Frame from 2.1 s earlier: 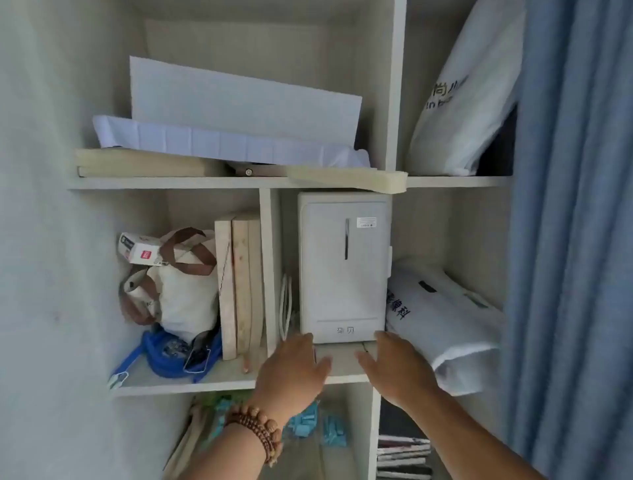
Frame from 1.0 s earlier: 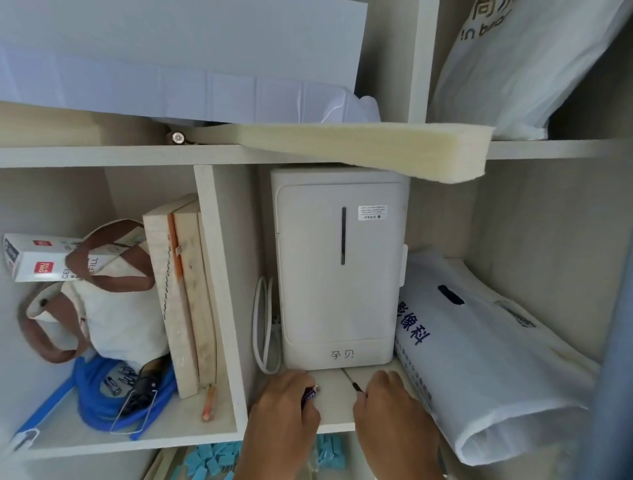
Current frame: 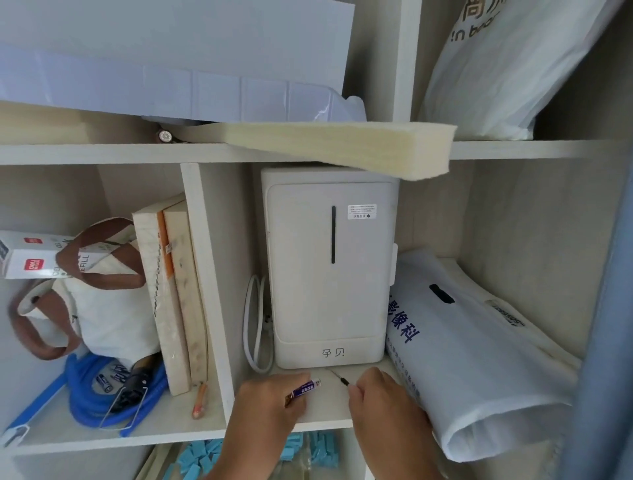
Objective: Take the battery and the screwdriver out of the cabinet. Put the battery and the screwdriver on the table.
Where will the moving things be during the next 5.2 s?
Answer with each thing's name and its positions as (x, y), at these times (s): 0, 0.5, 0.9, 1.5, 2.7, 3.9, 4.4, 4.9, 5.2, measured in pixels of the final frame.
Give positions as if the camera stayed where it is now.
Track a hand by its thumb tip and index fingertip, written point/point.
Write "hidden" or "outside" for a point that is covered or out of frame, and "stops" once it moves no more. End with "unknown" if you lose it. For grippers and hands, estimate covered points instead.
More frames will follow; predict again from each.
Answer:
bunch of three batteries (two orange, one blue): (300, 392) (265, 420) outside hidden hidden hidden hidden hidden hidden
small black screwdriver: (344, 381) (316, 399) outside hidden hidden hidden hidden hidden hidden
left hand: (305, 399)/(312, 376) (285, 428)/(284, 394) outside unknown
right hand: (350, 373)/(359, 385) (326, 421)/(322, 415) outside unknown

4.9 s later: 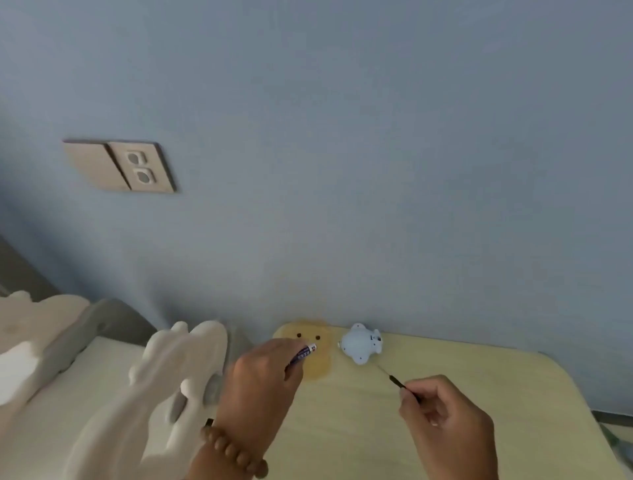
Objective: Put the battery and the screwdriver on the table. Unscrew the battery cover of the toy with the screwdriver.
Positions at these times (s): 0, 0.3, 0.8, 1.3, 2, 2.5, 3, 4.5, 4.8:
bunch of three batteries (two orange, one blue): (302, 355) (303, 384) (299, 409) (297, 417) (301, 422) (294, 439) (297, 440) hidden hidden
small black screwdriver: (398, 382) (383, 400) (375, 421) (381, 430) (379, 431) (382, 432) (381, 433) (380, 428) (397, 428)
pale blue animal toy: (360, 343) (360, 343) (360, 343) (360, 343) (360, 343) (360, 343) (360, 343) (367, 346) (357, 398)
pale blue battery cover: (359, 343) (359, 343) (359, 343) (359, 343) (359, 343) (359, 343) (359, 343) (364, 345) (353, 397)
left hand: (303, 363)/(310, 351) (303, 390)/(307, 378) (290, 439)/(295, 430) (286, 438)/(281, 436) (306, 451)/(293, 445) (313, 468)/(292, 389) (309, 454)/(314, 424) (378, 364)/(367, 331) (371, 424)/(359, 371)
right hand: (399, 401)/(399, 401) (385, 412)/(386, 416) (376, 436)/(376, 437) (384, 458)/(386, 455) (378, 460)/(386, 460) (377, 458)/(387, 459) (377, 451)/(387, 456) (380, 417)/(386, 442) (404, 430)/(404, 440)

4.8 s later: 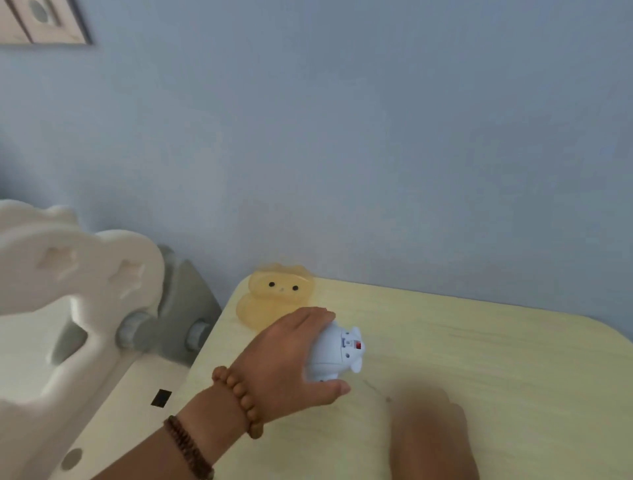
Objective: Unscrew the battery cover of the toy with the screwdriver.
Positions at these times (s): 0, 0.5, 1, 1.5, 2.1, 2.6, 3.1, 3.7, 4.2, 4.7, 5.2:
small black screwdriver: (389, 400) outside (375, 479) outside outside (398, 479) (406, 460) (404, 463) (474, 455) (513, 477) (504, 474)
pale blue animal toy: (332, 351) (342, 436) (342, 436) (353, 436) (361, 441) (360, 441) (364, 439) (366, 440) (361, 438) stops
pale blue battery cover: (327, 350) (336, 435) (337, 436) (348, 434) (357, 439) (357, 439) (359, 437) (361, 438) (355, 437) stops
left hand: (348, 384)/(337, 314) outside/(350, 387) outside/(350, 383) outside/(362, 385) outside/(372, 385) outside/(373, 385) outside/(373, 387) outside/(374, 384) outside/(365, 381) stops
right hand: (398, 403)/(398, 417) (434, 435)/(435, 440) (393, 426)/(390, 438) (375, 401)/(390, 405) (380, 408)/(410, 417) (381, 410)/(413, 408) (400, 418)/(407, 405) (415, 415)/(413, 414) (423, 388)/(452, 432) (487, 450)/(499, 471) (484, 447)/(505, 464)

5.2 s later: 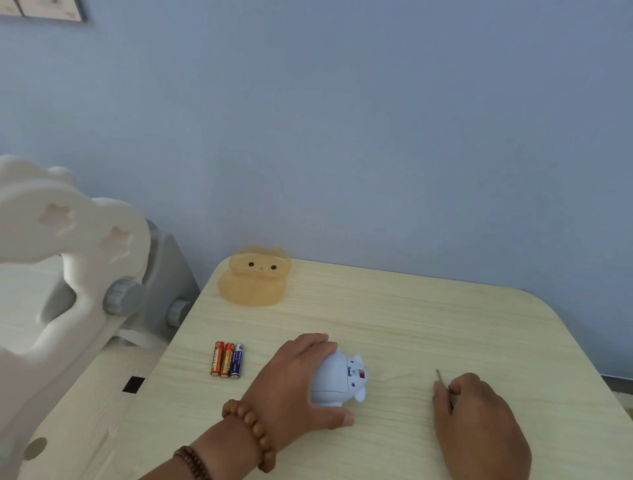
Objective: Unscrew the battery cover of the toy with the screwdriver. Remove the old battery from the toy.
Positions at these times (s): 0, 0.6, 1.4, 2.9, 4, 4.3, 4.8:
small black screwdriver: (446, 392) (439, 377) stops
pale blue animal toy: (334, 378) (336, 383) (356, 379) (345, 380) stops
pale blue battery cover: (329, 376) (333, 370) hidden (292, 358) (276, 358) stops
left hand: (357, 421)/(341, 338) (363, 388)/(345, 333) (363, 367)/(349, 348) (309, 355)/(275, 340) (365, 354)/(341, 342) (362, 350)/(339, 341) (373, 351)/(338, 344)
right hand: (435, 388)/(451, 400) (357, 410)/(347, 368) (351, 407)/(346, 375) (366, 416)/(364, 367) (371, 404)/(356, 363) (369, 406)/(357, 364) (370, 406)/(355, 369)

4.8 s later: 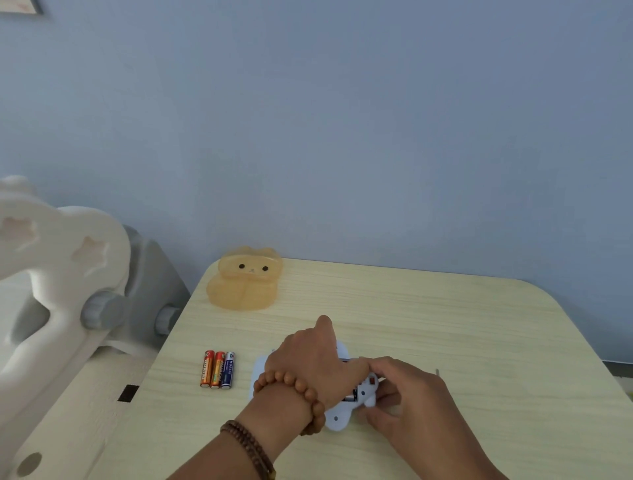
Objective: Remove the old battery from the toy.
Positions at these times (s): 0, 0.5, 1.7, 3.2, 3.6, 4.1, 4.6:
pale blue animal toy: (343, 387) (348, 386) (341, 379) stops
red battery: (348, 367) (352, 366) (308, 302) (227, 291) stops
left hand: (368, 355)/(332, 348) (357, 361)/(353, 345) (314, 327)/(315, 283) (210, 293)/(225, 270) (355, 359)/(345, 346) (346, 409)/(343, 332) (355, 413)/(350, 341)
right hand: (368, 412)/(350, 375) (372, 416)/(359, 371) (367, 416)/(358, 369) (366, 411)/(360, 365) (370, 414)/(353, 368) (359, 404)/(352, 362) (323, 363)/(346, 341)

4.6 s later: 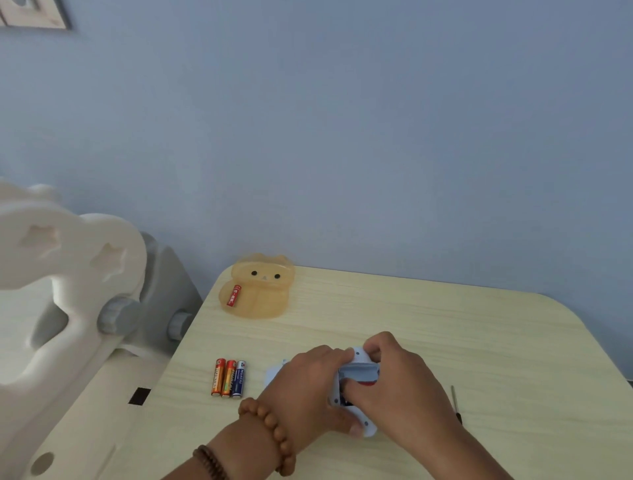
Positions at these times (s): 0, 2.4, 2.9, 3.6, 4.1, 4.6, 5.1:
red battery: (364, 383) hidden hidden (241, 302) stops
dark blue battery: (346, 401) (346, 401) (346, 401) (346, 401) (346, 401) (352, 404) (358, 406)

